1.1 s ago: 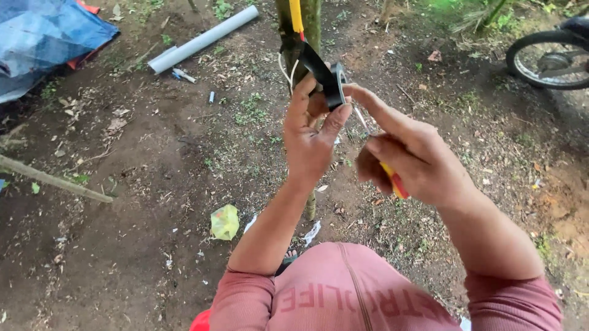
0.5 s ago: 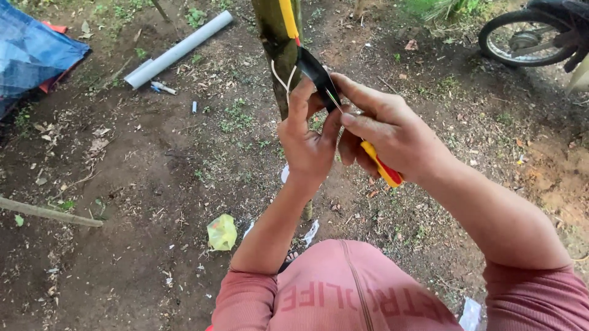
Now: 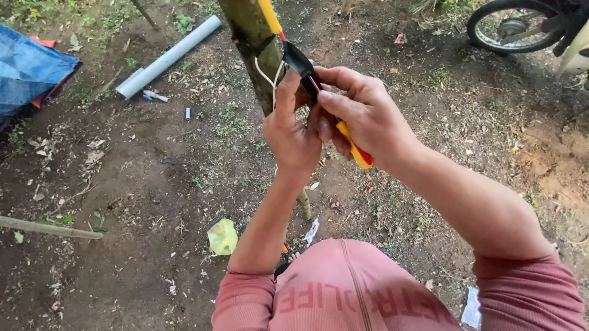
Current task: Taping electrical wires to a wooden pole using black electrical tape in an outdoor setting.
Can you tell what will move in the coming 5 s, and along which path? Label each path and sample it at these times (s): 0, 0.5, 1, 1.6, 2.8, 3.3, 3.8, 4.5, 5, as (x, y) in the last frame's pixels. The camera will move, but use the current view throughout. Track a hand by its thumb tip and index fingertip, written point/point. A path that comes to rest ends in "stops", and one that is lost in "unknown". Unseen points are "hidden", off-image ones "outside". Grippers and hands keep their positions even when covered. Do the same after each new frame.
black electrical tape roll: (312, 87) (312, 88) (314, 95) (294, 136) hidden hidden hidden hidden hidden
yellow and red screwdriver: (348, 136) (379, 101) hidden hidden hidden hidden hidden hidden hidden
yellow electrical cable: (270, 17) (270, 17) (270, 17) (239, 15) (206, 1) outside outside outside outside
strip of black tape: hidden hidden hidden hidden (227, 72) (231, 76) (239, 73) (243, 70) (245, 69)
left hand: (319, 101)/(298, 71) (333, 106)/(305, 66) (293, 106)/(290, 76) (264, 72)/(268, 78) (258, 95)/(247, 79) (260, 96)/(250, 80) (269, 92)/(256, 77) (268, 89)/(259, 75) (271, 89)/(262, 73)
right hand: (320, 94)/(305, 81) (358, 64)/(338, 56) (307, 119)/(317, 106) (290, 166)/(304, 161) unknown

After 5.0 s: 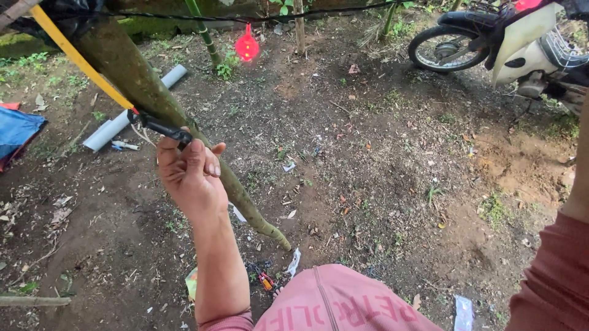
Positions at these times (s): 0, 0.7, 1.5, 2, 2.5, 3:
yellow and red screwdriver: hidden hidden hidden hidden (215, 124) (205, 160)
yellow electrical cable: (83, 64) (130, 90) (141, 99) (125, 106) (141, 103) (133, 108)
strip of black tape: (166, 130) (176, 144) (175, 147) (155, 154) (152, 149) (143, 146)
left hand: (194, 143)/(183, 131) (224, 176)/(203, 147) (173, 149)/(161, 145) (160, 162)/(149, 167) (178, 161)/(169, 162) (139, 167)/(123, 159)

